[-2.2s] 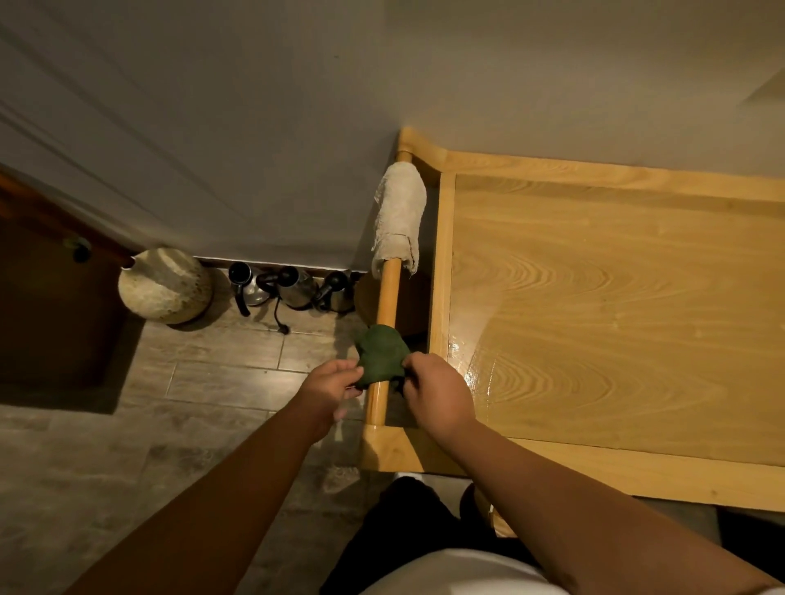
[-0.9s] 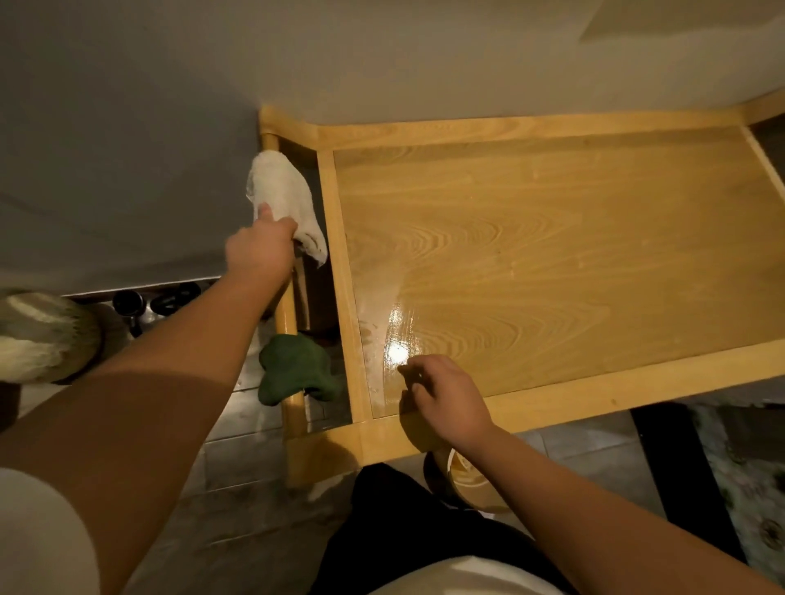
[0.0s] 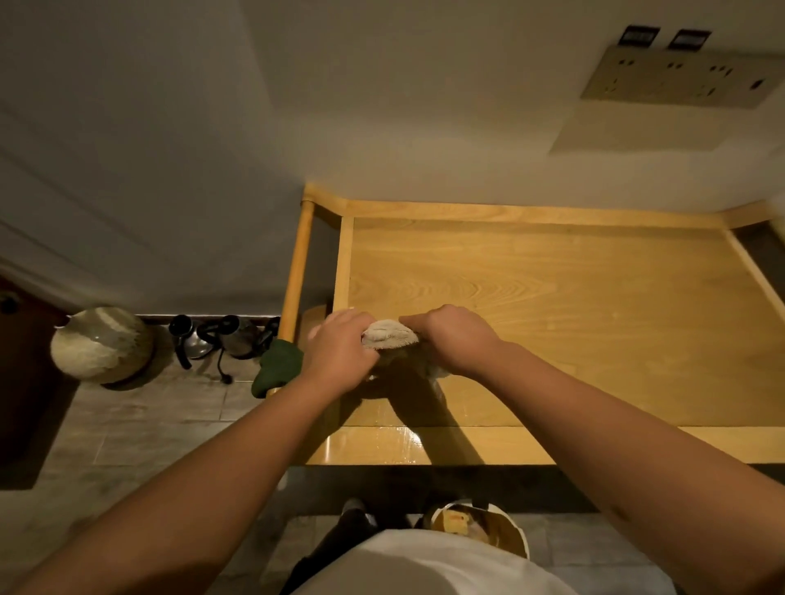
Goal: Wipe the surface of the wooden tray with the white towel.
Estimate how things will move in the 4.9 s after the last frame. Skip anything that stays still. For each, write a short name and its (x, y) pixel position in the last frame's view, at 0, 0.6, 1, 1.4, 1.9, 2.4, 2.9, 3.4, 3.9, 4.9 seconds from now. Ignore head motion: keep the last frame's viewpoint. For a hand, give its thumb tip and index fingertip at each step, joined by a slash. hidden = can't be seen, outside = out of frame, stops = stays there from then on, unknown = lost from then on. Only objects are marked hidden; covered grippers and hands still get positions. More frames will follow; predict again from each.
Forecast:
white towel: (390, 341) (390, 410) (385, 384) (385, 397) (380, 308) (380, 220) (395, 301) (448, 413) (453, 314) (472, 306)
left hand: (368, 348)/(375, 334) (377, 484)/(371, 431) (383, 417)/(386, 375) (321, 306)/(311, 273) (303, 298)/(305, 259) (298, 297)/(305, 260) (301, 304)/(306, 258) (409, 323)/(399, 296) stops
right hand: (424, 352)/(408, 340) (421, 473)/(434, 453) (387, 416)/(394, 377) (352, 416)/(377, 375) (357, 313)/(377, 288) (361, 211)/(374, 198) (380, 307)/(387, 284) (434, 425)/(444, 395) (434, 311)/(447, 291) (457, 312)/(459, 290)

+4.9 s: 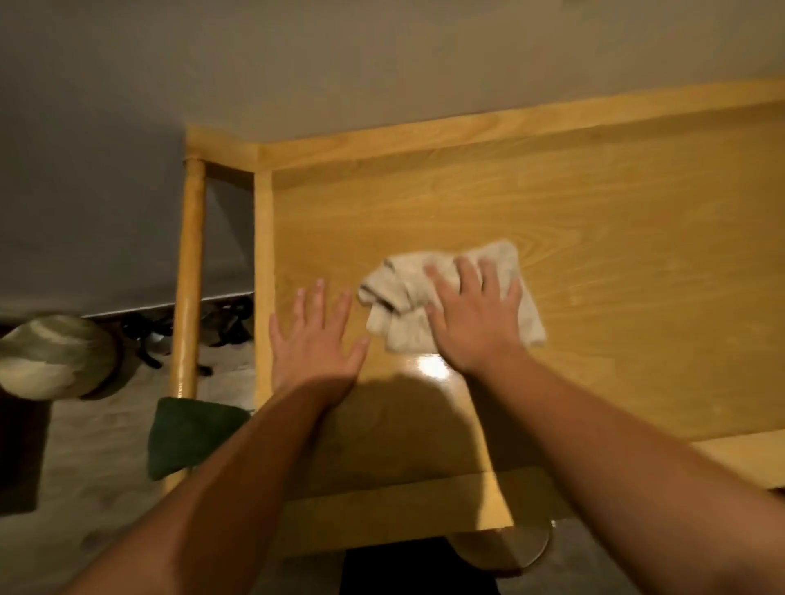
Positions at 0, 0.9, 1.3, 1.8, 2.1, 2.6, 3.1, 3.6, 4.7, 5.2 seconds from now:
white towel: (451, 297) (526, 309) (475, 159) (510, 220) (577, 377) (606, 445) (591, 237) (561, 136) (755, 411) (663, 182)
left hand: (363, 335)/(341, 291) (459, 318)/(437, 274) (461, 314)/(436, 269) (461, 315)/(440, 270) (464, 316)/(438, 274) (540, 288)/(515, 249) (536, 291)/(512, 255) (538, 291)/(517, 248) (651, 283)/(606, 244) (644, 286)/(601, 244)
right hand: (432, 304)/(433, 266) (494, 300)/(494, 262) (454, 147)/(460, 127) (496, 225)/(493, 195) (560, 383)/(555, 337) (585, 436)/(598, 386) (567, 224)/(572, 193) (543, 125)/(555, 103) (705, 419)/(735, 364) (628, 178)/(648, 151)

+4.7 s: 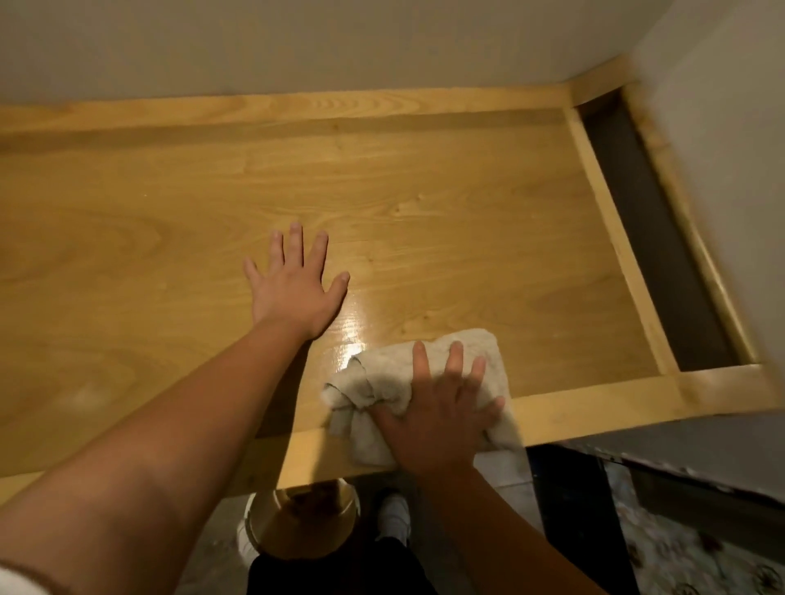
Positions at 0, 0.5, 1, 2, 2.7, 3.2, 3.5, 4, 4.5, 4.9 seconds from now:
white towel: (420, 395) (399, 175) (389, 119) (511, 396) (476, 162) (466, 109) (478, 154) (550, 381) (571, 319) (535, 164)
left hand: (345, 270)/(321, 231) (347, 273)/(320, 232) (351, 277)/(322, 231) (450, 259)/(422, 217) (437, 257)/(417, 220) (436, 262)/(416, 222) (441, 257)/(420, 217) (440, 254)/(420, 221) (520, 281)/(509, 241) (519, 286)/(502, 247)
right hand: (367, 403)/(419, 351) (358, 168)/(394, 144) (355, 114)/(386, 91) (481, 392)/(522, 357) (444, 150)/(480, 133) (441, 99)/(479, 80) (461, 160)/(484, 140) (530, 390)/(578, 350) (542, 313)/(597, 290) (513, 158)/(551, 135)

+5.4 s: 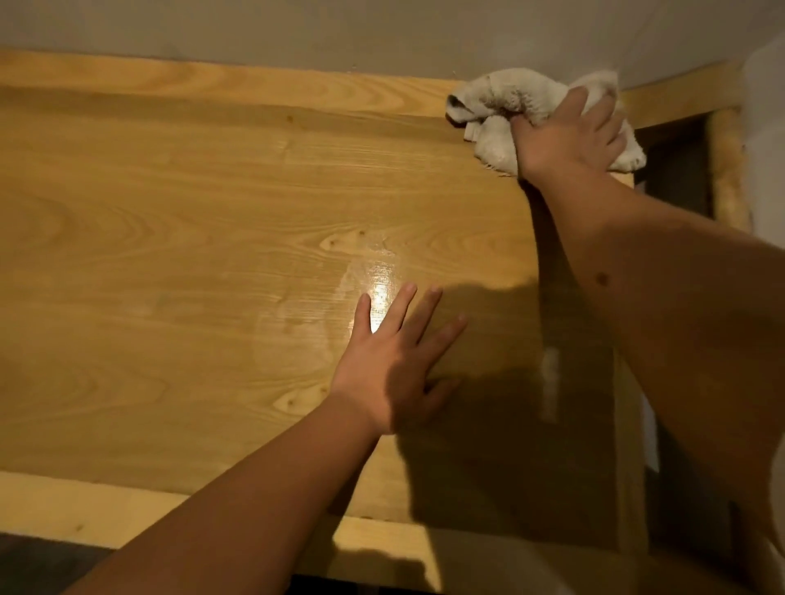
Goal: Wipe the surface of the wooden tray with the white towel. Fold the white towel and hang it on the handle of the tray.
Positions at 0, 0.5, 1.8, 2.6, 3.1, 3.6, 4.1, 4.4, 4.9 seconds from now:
white towel: (540, 120) (487, 405) (470, 593) (322, 525) (310, 515) (305, 532) outside outside outside
left hand: (454, 377)/(457, 315) (430, 356)/(413, 305) (389, 571)/(392, 552) (235, 472)/(229, 407) (291, 532)/(302, 450) (241, 483)/(259, 459) outside outside outside
right hand: (516, 121)/(576, 96) (451, 420)/(513, 385) (532, 575)/(540, 558) (400, 508)/(450, 440) (335, 531)/(361, 466) (373, 510)/(370, 504) outside outside outside

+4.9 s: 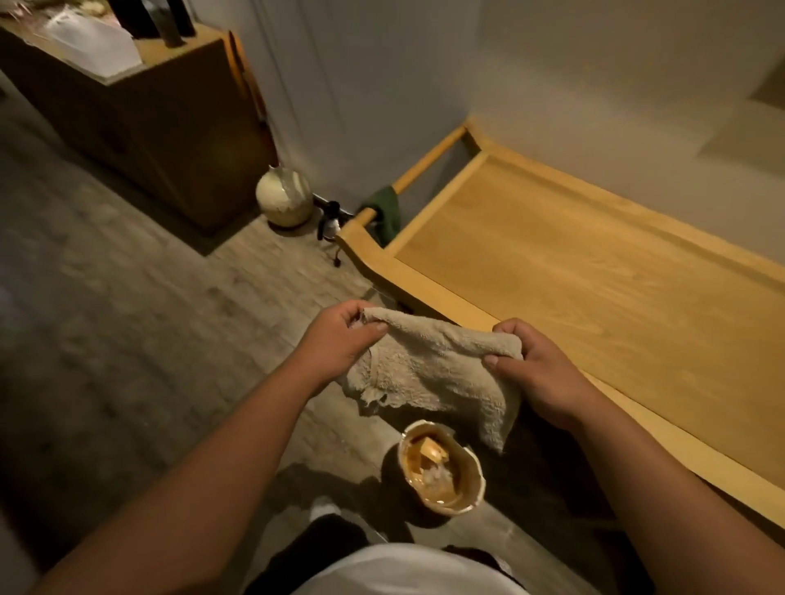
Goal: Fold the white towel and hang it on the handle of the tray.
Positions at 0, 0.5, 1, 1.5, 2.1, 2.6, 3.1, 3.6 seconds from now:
white towel: (433, 369) (319, 309) (364, 217) (404, 155) (424, 145) (434, 163) (435, 155) (434, 140)
left hand: (381, 327)/(385, 320) (268, 293)/(275, 285) (325, 197)/(329, 195) (376, 129)/(381, 125) (413, 115)/(416, 113) (429, 130)/(430, 136) (433, 141)/(438, 139) (428, 142)/(428, 131)
right hand: (484, 356)/(490, 344) (362, 282)/(361, 274) (408, 212)/(409, 203) (449, 150)/(450, 139) (463, 139)/(466, 134) (473, 152)/(474, 152) (448, 141)/(463, 145) (434, 142)/(461, 150)

